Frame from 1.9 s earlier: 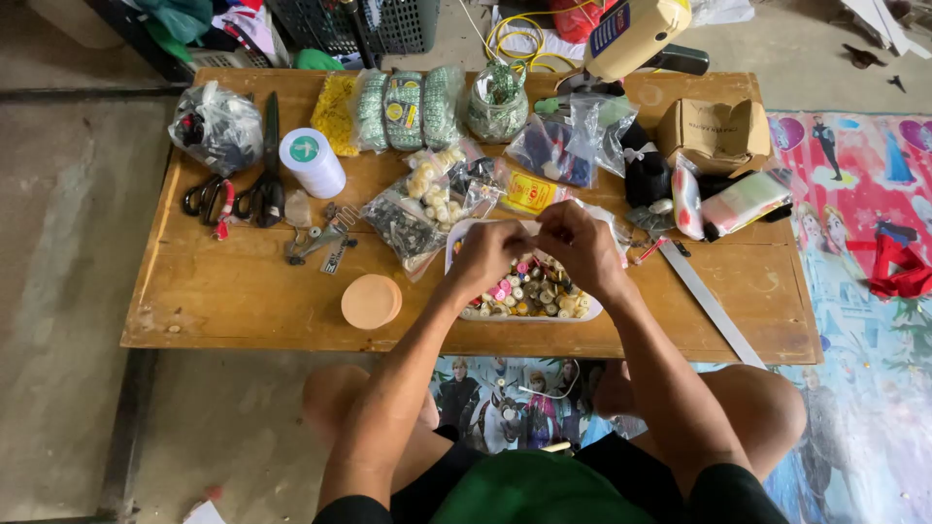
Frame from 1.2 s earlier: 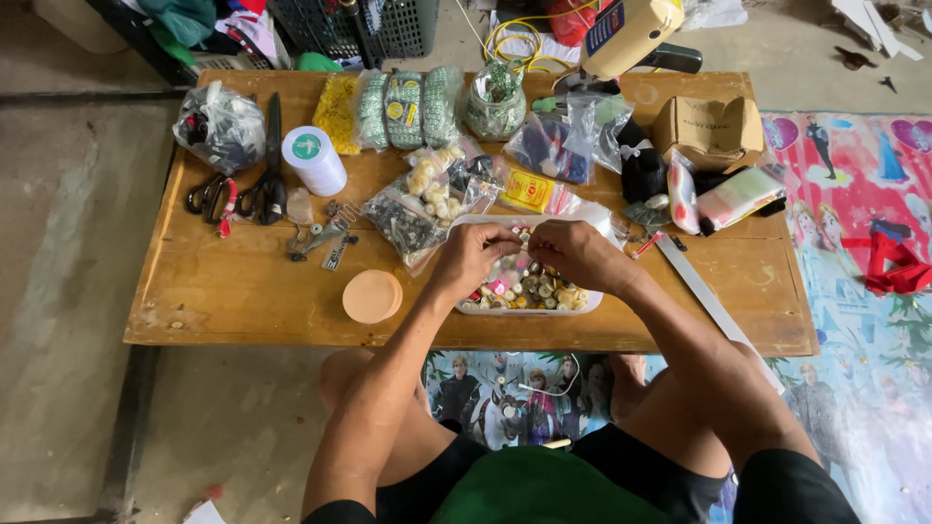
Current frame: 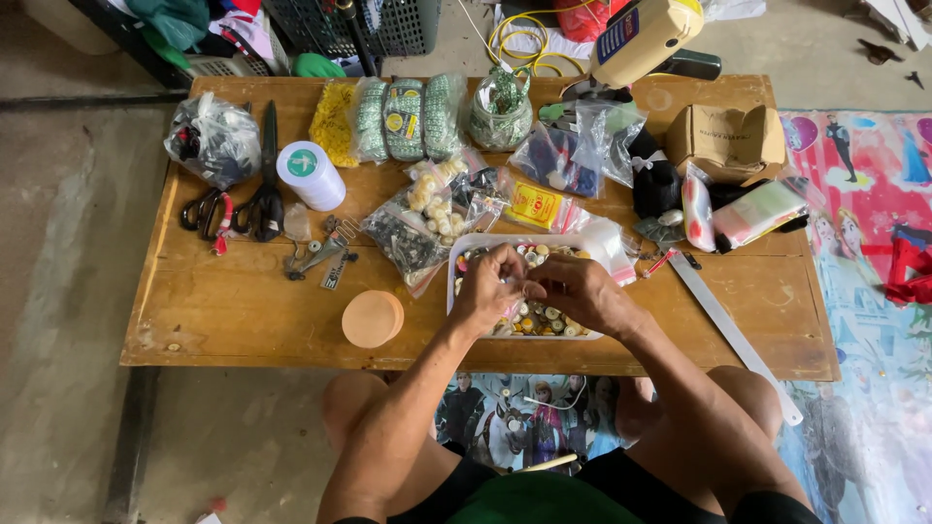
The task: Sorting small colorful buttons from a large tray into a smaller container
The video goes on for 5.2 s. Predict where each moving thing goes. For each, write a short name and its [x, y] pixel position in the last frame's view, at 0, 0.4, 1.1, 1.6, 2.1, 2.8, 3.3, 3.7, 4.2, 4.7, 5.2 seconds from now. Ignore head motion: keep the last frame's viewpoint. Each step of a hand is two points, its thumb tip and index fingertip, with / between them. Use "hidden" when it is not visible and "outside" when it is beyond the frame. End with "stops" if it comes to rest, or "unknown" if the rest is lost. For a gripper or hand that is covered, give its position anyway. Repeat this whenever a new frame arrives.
small clear plastic container: [513, 284] [527, 275] [520, 284] [495, 270] [498, 285] [494, 271] [476, 264] [510, 283] [478, 256] stops
left hand: [547, 290]/[522, 280] [545, 294]/[538, 281] [539, 305]/[537, 284] [512, 282]/[506, 258] [516, 302]/[511, 276] [513, 291]/[511, 260] [493, 280]/[486, 251] [527, 299]/[527, 266] [495, 271]/[489, 241] stops
right hand: [526, 297]/[524, 286] [524, 299]/[525, 286] [531, 288]/[518, 285] [546, 290]/[541, 283] [543, 287]/[542, 280] [535, 274]/[534, 268] [533, 303]/[531, 301] [524, 279]/[522, 269] [584, 288]/[585, 288] [546, 284]/[543, 279] [535, 270]/[538, 272]

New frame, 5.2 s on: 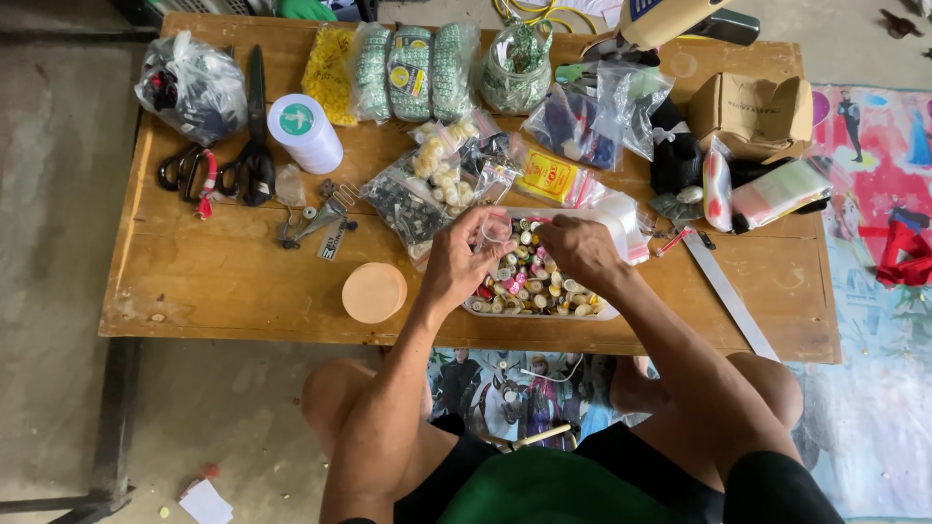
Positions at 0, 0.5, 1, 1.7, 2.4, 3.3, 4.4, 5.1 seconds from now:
small clear plastic container: [495, 230] [495, 234] [504, 239] [515, 240] [490, 221] [532, 260] [485, 222] [487, 225]
left hand: [513, 248]/[506, 211] [511, 251]/[506, 221] [524, 249]/[521, 216] [528, 264]/[525, 231] [508, 240]/[501, 209] [547, 274]/[547, 240] [505, 239]/[496, 207] [505, 241]/[497, 208]
right hand: [547, 245]/[550, 247] [539, 225]/[538, 223] [511, 232]/[503, 232] [562, 237]/[559, 229] [589, 232]/[595, 224] [543, 250]/[541, 242] [583, 243]/[574, 235] [530, 255]/[508, 258]

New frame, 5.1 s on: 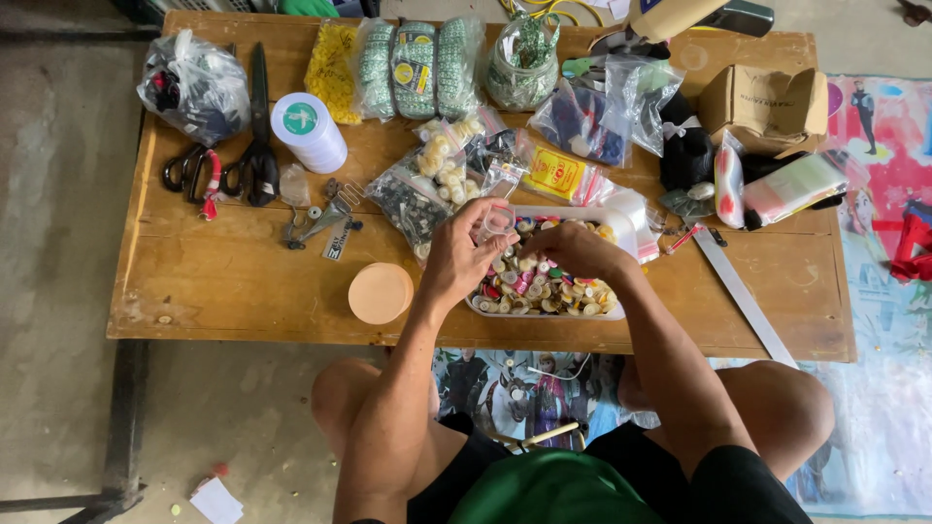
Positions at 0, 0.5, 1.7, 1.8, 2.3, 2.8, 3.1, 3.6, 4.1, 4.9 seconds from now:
small clear plastic container: [497, 221] [500, 225] [518, 236] [527, 243] [516, 232] [489, 217] stops
left hand: [515, 238]/[507, 204] [519, 241]/[511, 208] [531, 256]/[530, 225] [542, 266]/[539, 234] [530, 254]/[530, 222] [511, 233]/[497, 198] stops
right hand: [539, 251]/[517, 254] [565, 261]/[566, 263] [562, 241]/[564, 224] [553, 235]/[554, 224] [540, 221]/[535, 213] [510, 295]/[497, 281] [583, 275]/[577, 269] [514, 265]/[509, 260] [553, 262]/[538, 253] [499, 276]/[501, 270]

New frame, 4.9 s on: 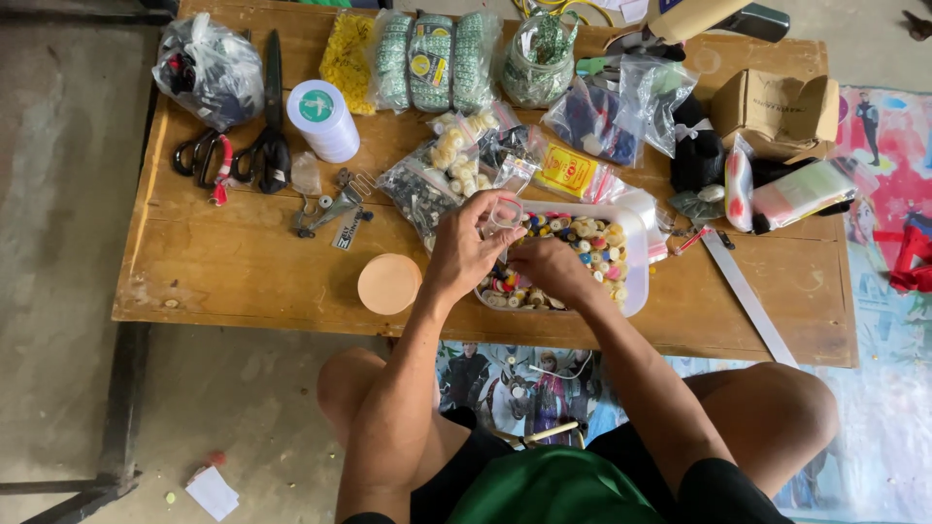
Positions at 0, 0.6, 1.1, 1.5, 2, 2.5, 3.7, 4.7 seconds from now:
small clear plastic container: [505, 214] [531, 233] [509, 215] [513, 216] [510, 217] [533, 232] [504, 214] [498, 208]
left hand: [524, 230]/[516, 196] [545, 249]/[546, 215] [528, 236]/[519, 200] [530, 235]/[524, 200] [524, 234]/[520, 201] [547, 250]/[545, 219] [521, 233]/[513, 199] [517, 224]/[507, 190]
right hand: [507, 270]/[510, 265] [542, 220]/[536, 212] [496, 291]/[501, 281] [501, 286]/[510, 278] [533, 275]/[534, 263] [549, 234]/[549, 217] [565, 259]/[561, 254] [534, 244]/[535, 235]

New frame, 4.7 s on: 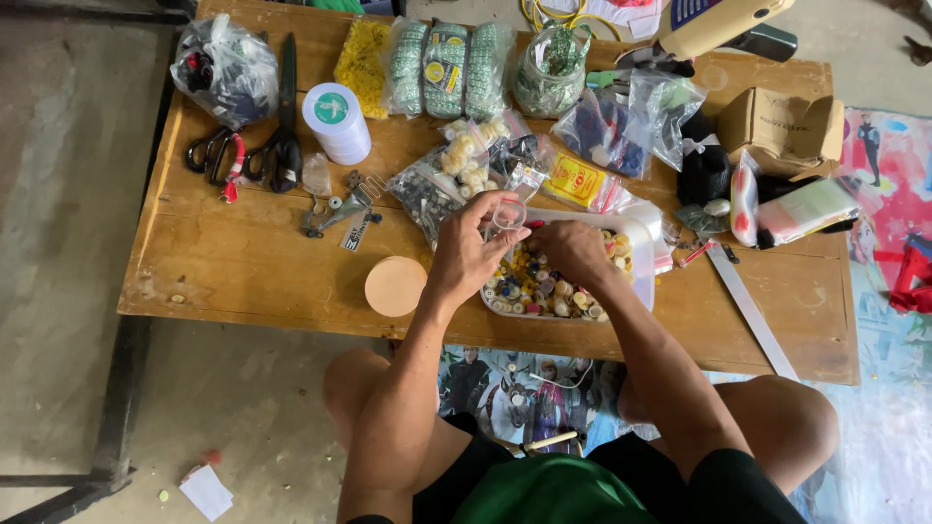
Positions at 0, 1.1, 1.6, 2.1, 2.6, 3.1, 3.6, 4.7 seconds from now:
left hand: [527, 230]/[518, 196] [537, 239]/[532, 212] [525, 233]/[516, 197] [526, 232]/[520, 198] [528, 235]/[520, 201] [530, 238]/[525, 204] stops
right hand: [540, 252]/[541, 243] [555, 210]/[555, 206] [522, 276]/[523, 270] [512, 309]/[496, 307] [540, 259]/[528, 250] [525, 274]/[513, 267] [514, 287]/[512, 287] [517, 297]/[509, 304]

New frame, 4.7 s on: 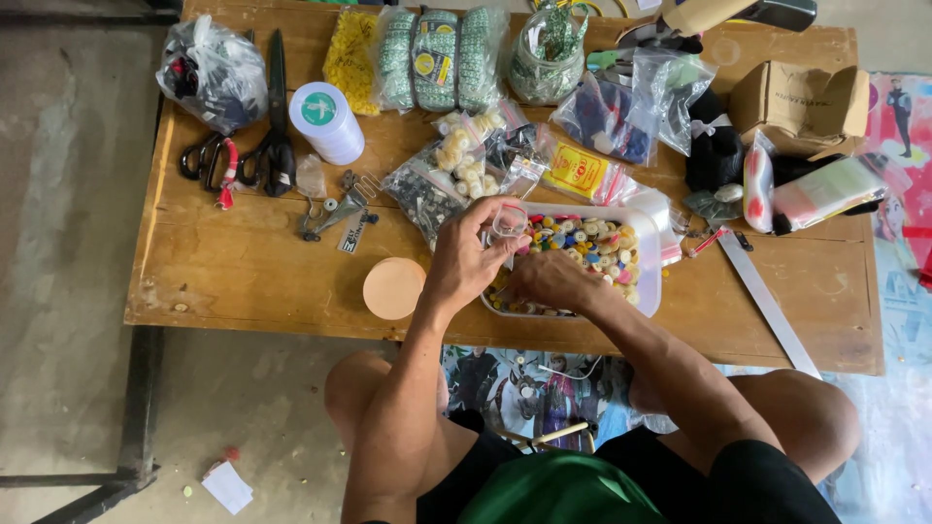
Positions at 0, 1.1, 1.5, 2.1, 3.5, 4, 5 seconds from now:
left hand: [529, 240]/[520, 210] [531, 233]/[526, 198] [543, 232]/[543, 200] [534, 236]/[532, 204] stops
right hand: [519, 295]/[511, 301] [528, 280]/[519, 272] [530, 217]/[519, 210] [542, 307]/[543, 313] [553, 266]/[547, 263] [579, 237]/[570, 230] [605, 229]/[596, 224]

